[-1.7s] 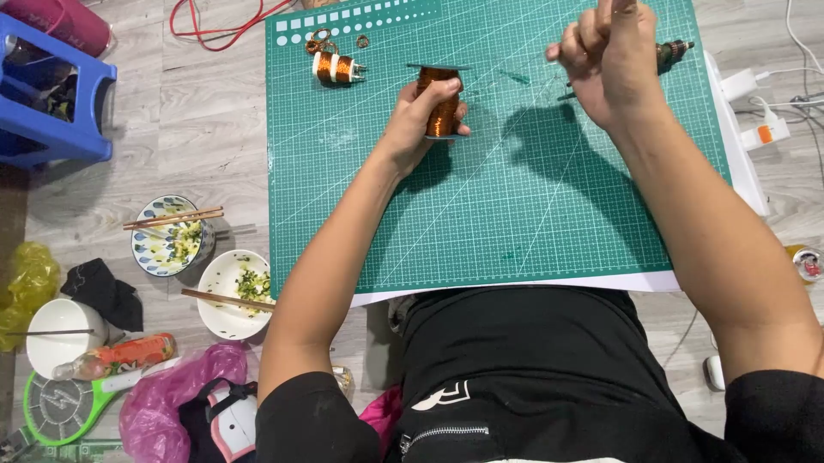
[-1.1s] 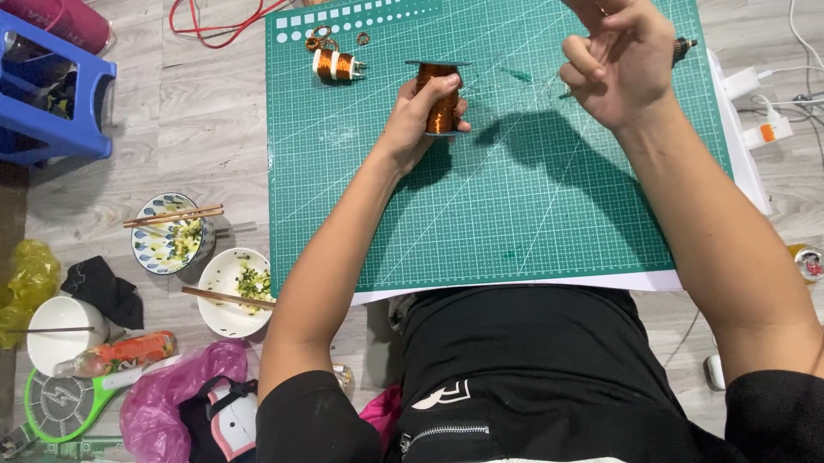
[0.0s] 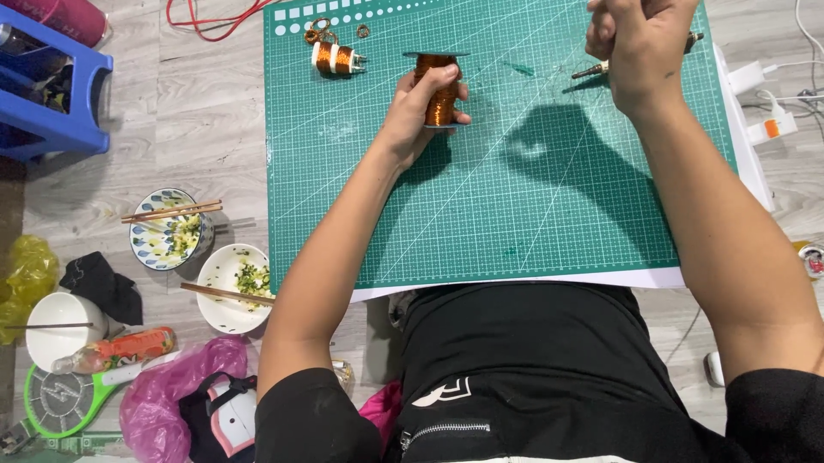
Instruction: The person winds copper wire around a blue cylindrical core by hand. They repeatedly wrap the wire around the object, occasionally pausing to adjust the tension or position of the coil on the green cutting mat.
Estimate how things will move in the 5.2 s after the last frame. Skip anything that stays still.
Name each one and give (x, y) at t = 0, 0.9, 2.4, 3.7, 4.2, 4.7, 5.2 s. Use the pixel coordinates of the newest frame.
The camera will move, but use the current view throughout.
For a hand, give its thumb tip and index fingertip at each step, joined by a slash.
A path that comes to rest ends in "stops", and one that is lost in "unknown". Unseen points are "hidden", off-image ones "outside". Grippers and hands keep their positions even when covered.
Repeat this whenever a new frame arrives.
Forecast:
blue spool of copper wire: (438, 90) (438, 93) (419, 83) (399, 72) (375, 71) (423, 89) (508, 177)
left hand: (450, 71)/(457, 76) (456, 73)/(459, 78) (439, 67)/(443, 70) (426, 57)/(414, 61) (406, 69)/(386, 58) (429, 112)/(418, 79) (525, 181)/(526, 145)
right hand: outside/(601, 12) outside/(631, 23) (572, 27)/(602, 39) (552, 67)/(518, 73) (551, 113)/(542, 102) (540, 132)/(500, 146) (581, 23)/(576, 15)

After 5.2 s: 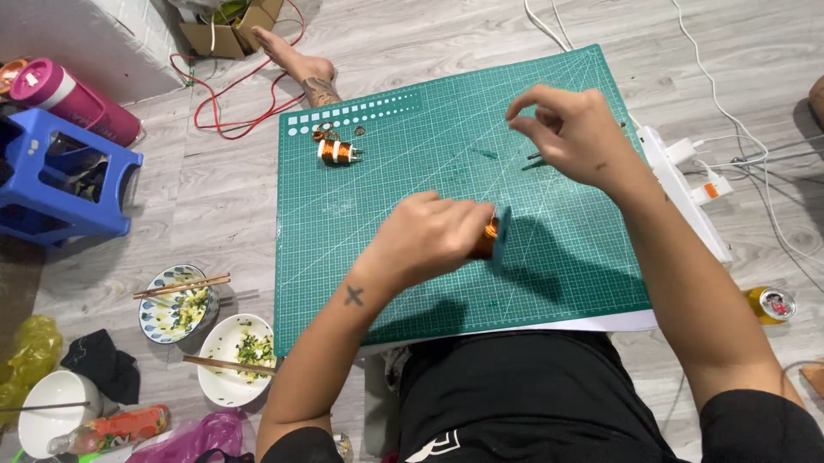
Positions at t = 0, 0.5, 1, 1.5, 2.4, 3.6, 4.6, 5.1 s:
blue spool of copper wire: (474, 233) (401, 151) (458, 216) (409, 161) (451, 198) (455, 207) (433, 188) (441, 191)
left hand: (488, 236)/(484, 208) (404, 160)/(400, 123) (454, 195)/(461, 187) (429, 177)/(412, 157) (450, 215)/(442, 181) (478, 220)/(454, 181) (453, 181)/(455, 182) (466, 190)/(462, 191)
right hand: (517, 125)/(513, 121) (462, 230)/(464, 234) (485, 159)/(481, 174) (467, 190)/(468, 208) (470, 184)/(473, 185) (477, 173)/(462, 177) (474, 171)/(468, 168) (473, 177)/(468, 175)

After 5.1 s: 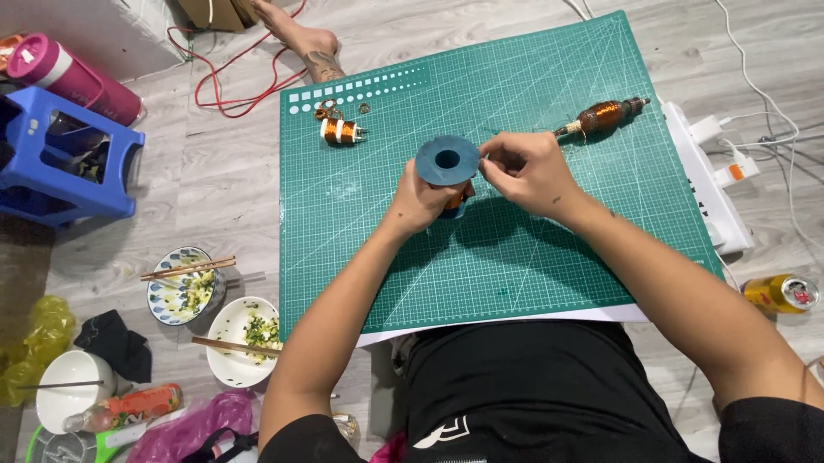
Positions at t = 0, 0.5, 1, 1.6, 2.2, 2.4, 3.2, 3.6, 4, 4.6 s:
blue spool of copper wire: (448, 176) (448, 175) (446, 172) (433, 164) (452, 169) (453, 170) (447, 162) (423, 152) (417, 152) (462, 193)
left hand: (475, 175)/(470, 176) (477, 176)/(470, 178) (463, 176)/(467, 175) (456, 155)/(458, 161) (471, 197)/(458, 167) (473, 196)/(459, 169) (467, 186)/(453, 153) (449, 167)/(431, 143) (441, 170)/(425, 144) (451, 204)/(465, 172)
right hand: (482, 160)/(477, 158) (481, 163)/(473, 163) (484, 167)/(469, 166) (484, 168)/(465, 169) (476, 175)/(473, 154) (485, 177)/(472, 142) (473, 171)/(463, 119) (476, 173)/(464, 116) (466, 185)/(457, 183) (489, 148)/(482, 147)

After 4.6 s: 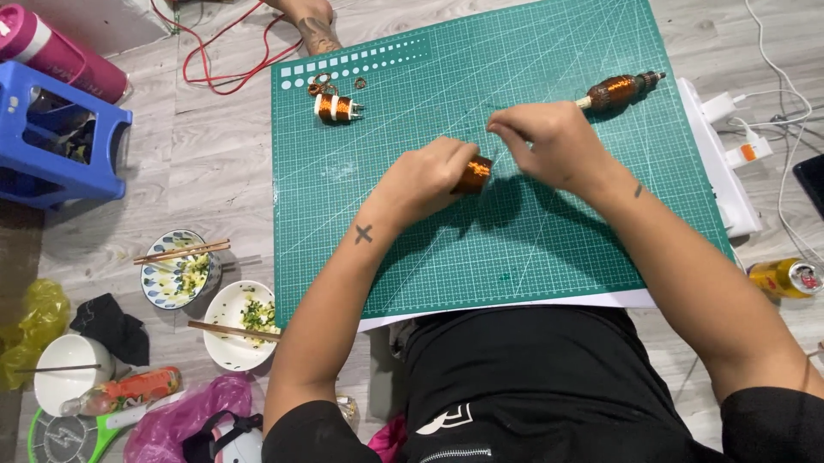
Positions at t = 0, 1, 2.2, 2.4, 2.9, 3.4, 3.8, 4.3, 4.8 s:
blue spool of copper wire: (466, 172) (463, 171) (367, 103) (370, 101) (409, 117) (434, 133) (442, 139) (423, 134) (431, 142)
left hand: (454, 184)/(470, 150) (456, 172)/(473, 134) (395, 97)/(390, 81) (394, 94)/(393, 83) (421, 107)/(427, 102) (458, 136)/(460, 109) (465, 147)/(462, 125) (433, 123)/(448, 110) (446, 137)/(460, 130)
right hand: (496, 123)/(489, 123) (492, 137)/(484, 149) (478, 149)/(463, 108) (465, 160)/(462, 131) (478, 134)/(474, 143) (479, 129)/(457, 121) (484, 121)/(478, 131) (497, 142)/(477, 131) (514, 99)/(516, 101)

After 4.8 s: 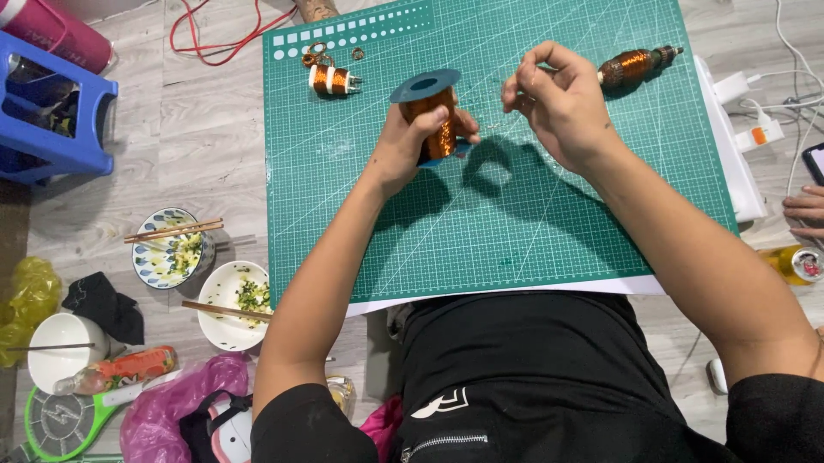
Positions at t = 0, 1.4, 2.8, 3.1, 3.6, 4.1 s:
blue spool of copper wire: (430, 117) (450, 138) (424, 119) (420, 113) (418, 107) (412, 104)
left hand: (447, 111)/(461, 105) (465, 141)/(477, 113) (422, 103)/(453, 100) (417, 94)/(449, 89) (418, 89)/(445, 83) (414, 87)/(438, 81)
right hand: (521, 72)/(523, 74) (548, 51)/(530, 72) (514, 90)/(519, 74) (503, 113)/(500, 84) (499, 102)/(504, 104) (524, 93)/(511, 91)

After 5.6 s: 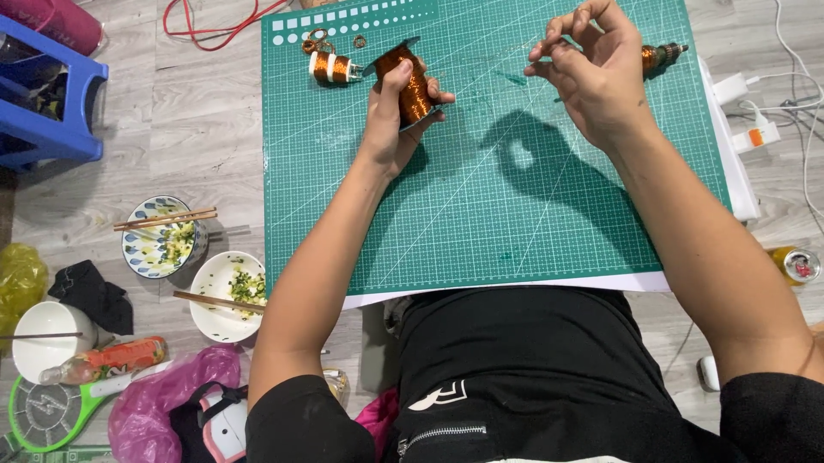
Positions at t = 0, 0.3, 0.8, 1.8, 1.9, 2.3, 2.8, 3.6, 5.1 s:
blue spool of copper wire: (406, 86) (404, 86) (396, 79) (392, 81) (394, 82) (405, 89) (416, 94) (304, 56) (235, 45)
left hand: (405, 67)/(425, 66) (406, 67)/(426, 65) (399, 58)/(414, 64) (398, 61)/(410, 67) (399, 60)/(412, 68) (415, 68)/(426, 83) (434, 76)/(437, 82) (335, 57)/(315, 43) (294, 49)/(258, 34)
right hand: (554, 55)/(578, 31) (569, 62)/(580, 31) (597, 26)/(585, 26) (546, 66)/(570, 101) (535, 64)/(556, 94) (547, 53)/outside (536, 91)/(531, 115) (638, 182)/(624, 193) (670, 231)/(701, 106)

